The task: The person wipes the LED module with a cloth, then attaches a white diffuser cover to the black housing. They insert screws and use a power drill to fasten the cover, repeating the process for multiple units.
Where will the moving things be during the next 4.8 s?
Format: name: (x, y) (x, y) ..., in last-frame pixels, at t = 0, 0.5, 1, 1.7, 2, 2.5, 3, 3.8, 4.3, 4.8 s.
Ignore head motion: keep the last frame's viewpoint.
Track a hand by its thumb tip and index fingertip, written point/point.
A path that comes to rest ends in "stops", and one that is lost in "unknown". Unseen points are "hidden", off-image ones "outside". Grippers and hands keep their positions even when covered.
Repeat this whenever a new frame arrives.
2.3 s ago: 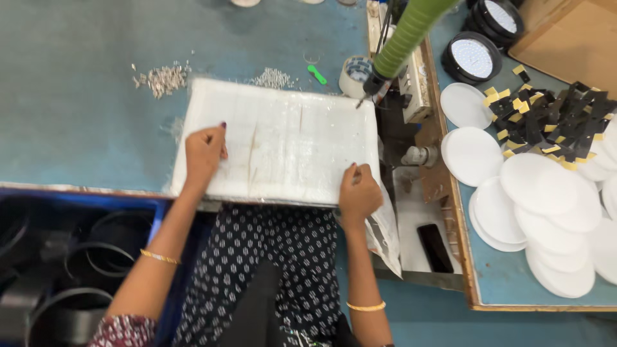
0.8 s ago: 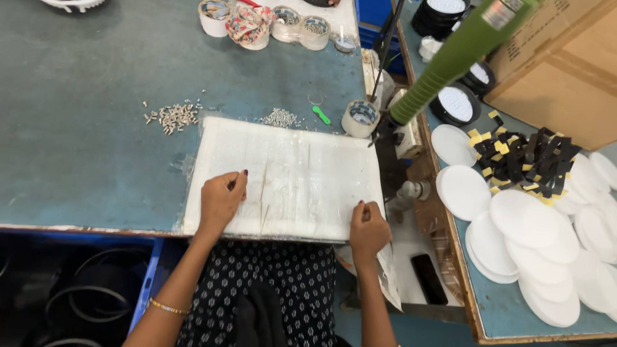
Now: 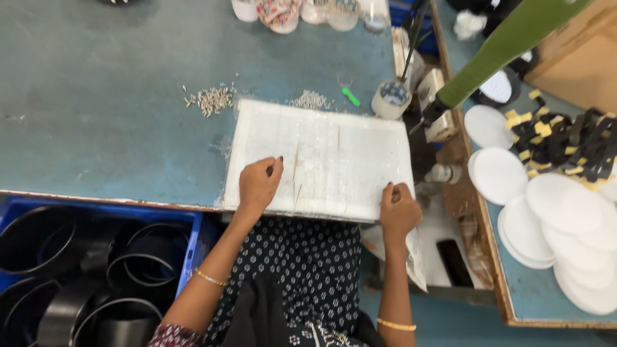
round black LED housing: hidden hidden hidden hidden hidden hidden hidden (314, 61) (315, 59) (332, 74)
left hand: (281, 159)/(274, 175) (279, 149)/(276, 169) (277, 149)/(275, 169) (276, 149)/(274, 169) (276, 148)/(274, 169) (276, 149)/(274, 169) (276, 149)/(273, 170) (280, 103)/(279, 109) (311, 66)/(291, 62) (301, 81)/(301, 57)

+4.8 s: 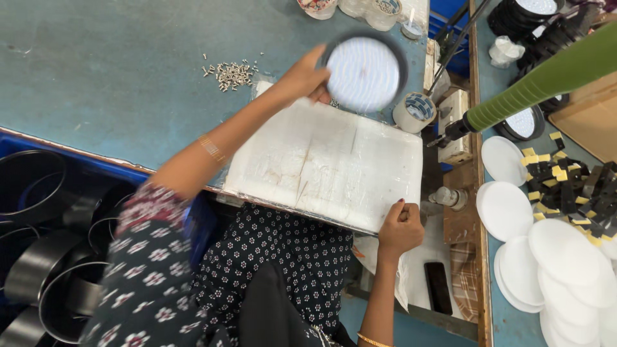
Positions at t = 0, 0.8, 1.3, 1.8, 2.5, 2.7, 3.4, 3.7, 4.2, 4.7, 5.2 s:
round black LED housing: (363, 73) (312, 149) (312, 149) (312, 149) (312, 149) (312, 149) (312, 149) (312, 149) (312, 149) (312, 149) (316, 157)
blue and beige plaid cloth: hidden hidden hidden hidden hidden hidden (322, 160) (345, 177) (339, 209) (369, 222) (405, 178)
small white cup: hidden outside outside (283, 10) (284, 38) stops
left hand: (328, 73)/(332, 48) outside (308, 2)/outside outside (315, 4)/outside unknown
right hand: (401, 201)/(397, 213) (406, 222)/(402, 231) (406, 228)/(400, 237) (401, 212)/(397, 220) (400, 205)/(395, 215) (400, 205)/(396, 214) (405, 198)/(392, 200) (390, 208)/(366, 186) (405, 221)/(401, 203) (379, 232)/(370, 222) (405, 181)/(418, 165)

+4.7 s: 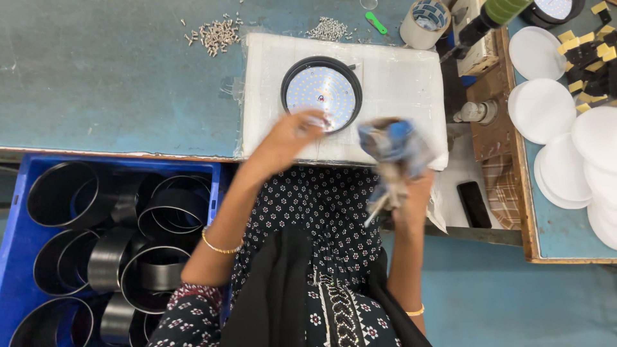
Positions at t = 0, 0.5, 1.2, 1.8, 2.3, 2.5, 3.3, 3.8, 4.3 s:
round black LED housing: (321, 95) (326, 100) (327, 101) (328, 103) (335, 101) (325, 105) (325, 101) (330, 104) (330, 107)
blue and beige plaid cloth: (393, 154) (426, 99) (345, 148) (386, 106) (317, 87) (334, 87) (333, 91) (324, 130) (353, 117)
left hand: (321, 129)/(324, 117) (292, 88)/(296, 73) (297, 91)/(300, 78) (299, 86)/(302, 76) (292, 83)/(294, 85) (293, 83)/(296, 80) (294, 83)/(297, 79) (301, 87)/(302, 79) (302, 87)/(304, 77)
right hand: (406, 161)/(395, 153) (425, 102)/(437, 80) (337, 157)/(343, 138) (385, 118)/(381, 111) (306, 92)/(301, 76) (338, 85)/(335, 77) (327, 84)/(328, 81) (328, 135)/(324, 135) (354, 125)/(353, 117)

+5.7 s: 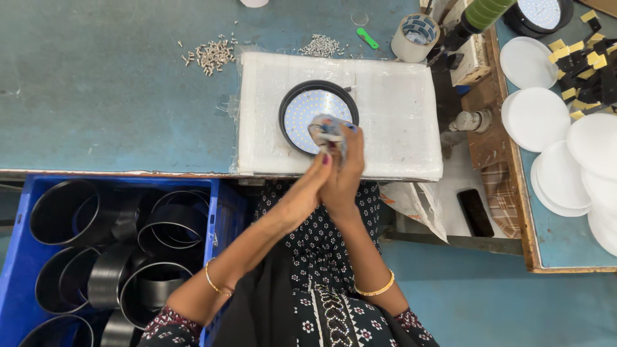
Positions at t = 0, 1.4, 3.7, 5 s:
blue and beige plaid cloth: (330, 133) (279, 35) stops
left hand: (323, 157)/(338, 143) outside outside (315, 189)/(336, 174)
right hand: (332, 142)/(333, 122) (382, 128)/(378, 125) unknown

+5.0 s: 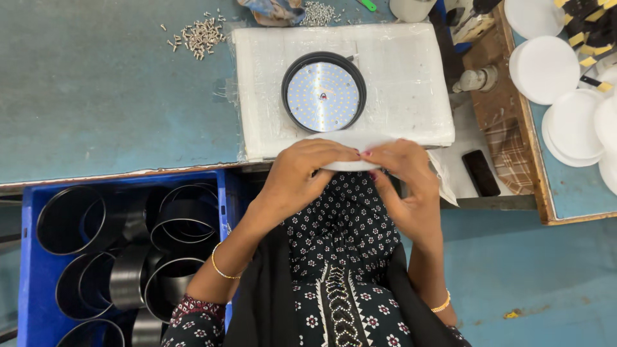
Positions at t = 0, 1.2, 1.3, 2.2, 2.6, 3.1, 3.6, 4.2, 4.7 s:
round black LED housing: (324, 93) (333, 99) (348, 94) (345, 108) (347, 127) (343, 119) (351, 121) (351, 133) (339, 125)
white round diffuser cover: (351, 159) (404, 169) (398, 174) (350, 159) (342, 158) (346, 138) (354, 131) (346, 131) (341, 132)
left hand: (333, 169)/(353, 151) (357, 70)/(343, 63) (353, 66)/(345, 59) (332, 107)/(349, 83) (340, 132)/(359, 104) (342, 141)/(353, 103) (354, 142)/(360, 104) (349, 151)/(359, 124) (310, 117)/(310, 92)
right hand: (381, 172)/(380, 154) (454, 176)/(462, 165) (447, 179)/(454, 168) (391, 175)/(389, 172) (374, 172)/(371, 167) (369, 146)/(370, 133) (365, 133)/(381, 119) (364, 141)/(384, 133) (372, 156)/(370, 134)

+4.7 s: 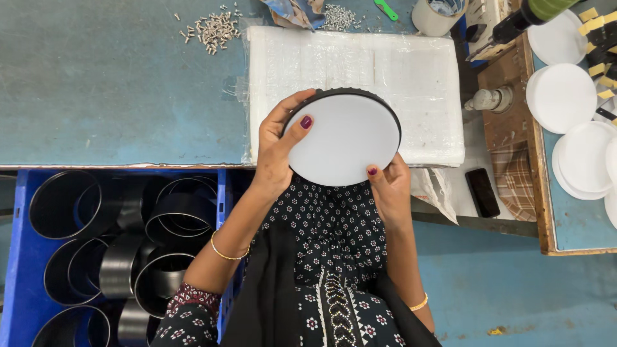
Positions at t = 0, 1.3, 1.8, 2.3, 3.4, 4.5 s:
round black LED housing: (341, 131) (356, 152) (366, 147) (367, 149) (375, 133) (372, 125)
green electric screwdriver: (535, 13) (535, 13) (535, 13) (535, 13) (535, 13) (603, 59)
small silver screw: hidden hidden hidden (392, 153) (394, 137) (415, 124)
left hand: (312, 123)/(314, 97) (359, 168)/(366, 139) (370, 164)/(376, 135) (376, 161)/(378, 135) (384, 147)/(386, 121) (379, 138)/(380, 115)
right hand: (372, 165)/(371, 142) (389, 50)/(384, 45) (376, 8)/(376, 8) (403, 157)/(396, 149) (443, 99)/(436, 93) outside

